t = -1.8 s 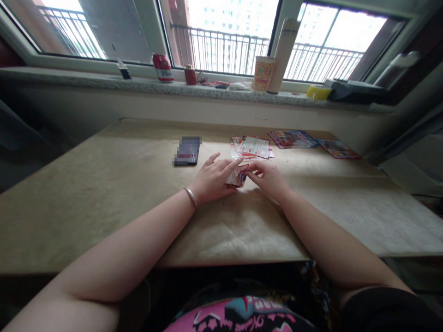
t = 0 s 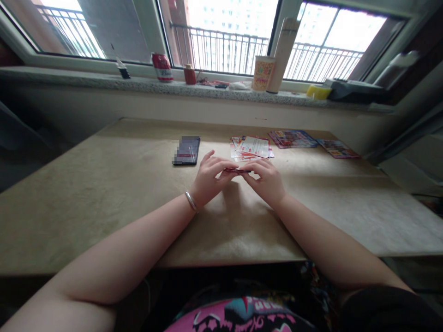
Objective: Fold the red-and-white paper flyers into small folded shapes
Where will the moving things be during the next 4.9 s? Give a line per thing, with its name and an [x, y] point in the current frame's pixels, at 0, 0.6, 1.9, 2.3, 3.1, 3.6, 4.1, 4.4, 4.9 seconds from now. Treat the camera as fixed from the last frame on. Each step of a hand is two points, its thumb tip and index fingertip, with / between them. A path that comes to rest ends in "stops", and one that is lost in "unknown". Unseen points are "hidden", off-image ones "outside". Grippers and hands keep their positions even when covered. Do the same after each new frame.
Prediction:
left hand: [238, 173]/[237, 169] [234, 170]/[237, 171] [232, 169]/[238, 170] [230, 167]/[237, 170] [231, 168]/[236, 165] [235, 171]/[236, 172] stops

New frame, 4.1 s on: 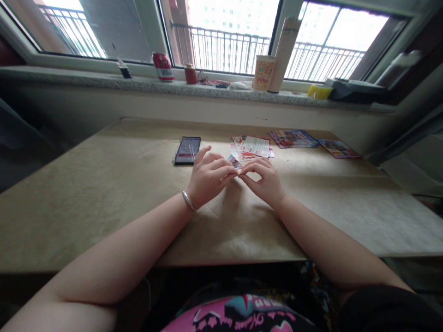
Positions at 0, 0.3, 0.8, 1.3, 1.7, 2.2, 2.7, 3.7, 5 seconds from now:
right hand: [241, 175]/[242, 176] [240, 176]/[240, 178] [242, 175]/[240, 177] [241, 175]/[240, 177] [241, 175]/[239, 177] [243, 173]/[242, 175] [244, 172]/[242, 175] [246, 173]/[244, 175] [241, 175]/[239, 158]

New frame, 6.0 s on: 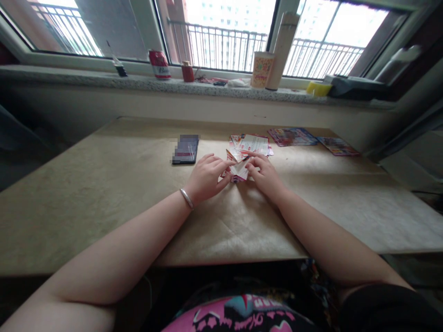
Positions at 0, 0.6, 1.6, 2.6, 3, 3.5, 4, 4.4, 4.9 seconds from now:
left hand: [232, 175]/[235, 167] [229, 177]/[224, 178] [234, 182]/[230, 182] [238, 187]/[239, 185] [237, 188]/[239, 185] [238, 193]/[239, 186] [234, 194]/[239, 186] [229, 189]/[236, 178] [235, 195]/[237, 182]
right hand: [248, 165]/[246, 170] [249, 170]/[243, 164] [249, 176]/[241, 175] [241, 170]/[245, 159] [244, 164]/[243, 170] [242, 168]/[248, 176] [242, 169]/[247, 176] [242, 168]/[247, 175] [240, 176]/[246, 177]

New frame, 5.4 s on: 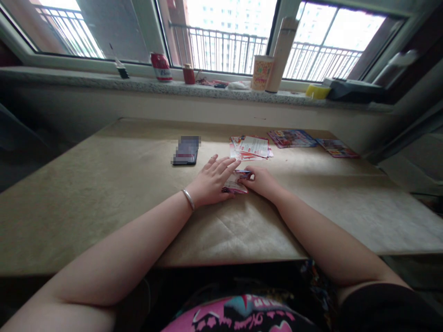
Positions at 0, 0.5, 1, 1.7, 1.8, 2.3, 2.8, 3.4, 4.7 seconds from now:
red-and-white folded paper flyer: [236, 181] [236, 179] [234, 171] stops
left hand: [235, 195]/[241, 163] [233, 193]/[241, 166] [231, 181]/[235, 164] [232, 175]/[231, 171] [232, 175]/[231, 171] [235, 173]/[233, 172] stops
right hand: [240, 181]/[243, 179] [242, 180]/[242, 179] [244, 170]/[241, 170] [239, 174]/[237, 171] stops

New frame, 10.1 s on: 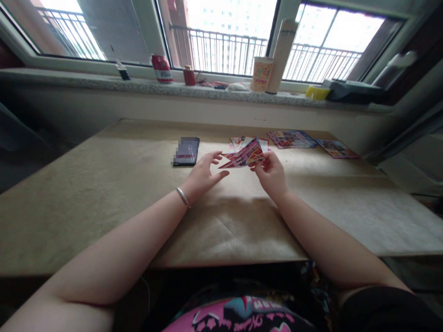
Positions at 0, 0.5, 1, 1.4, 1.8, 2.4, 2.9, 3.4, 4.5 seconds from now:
red-and-white folded paper flyer: [244, 156] [241, 162] [236, 160] [237, 163] stops
left hand: [227, 172]/[222, 153] [226, 165]/[224, 160] [223, 165]/[224, 162] [227, 167]/[228, 163] [226, 164]/[227, 163] [231, 171]/[230, 169] [236, 175]/[233, 170] [235, 177]/[233, 170] [235, 180]/[234, 171]
right hand: [253, 161]/[257, 161] [241, 174]/[239, 168] [246, 166]/[244, 163] [244, 168]/[242, 165] [242, 169]/[240, 166] [236, 175]/[233, 174] [236, 174]/[233, 173] [234, 174]/[235, 172] [237, 181]/[232, 179]

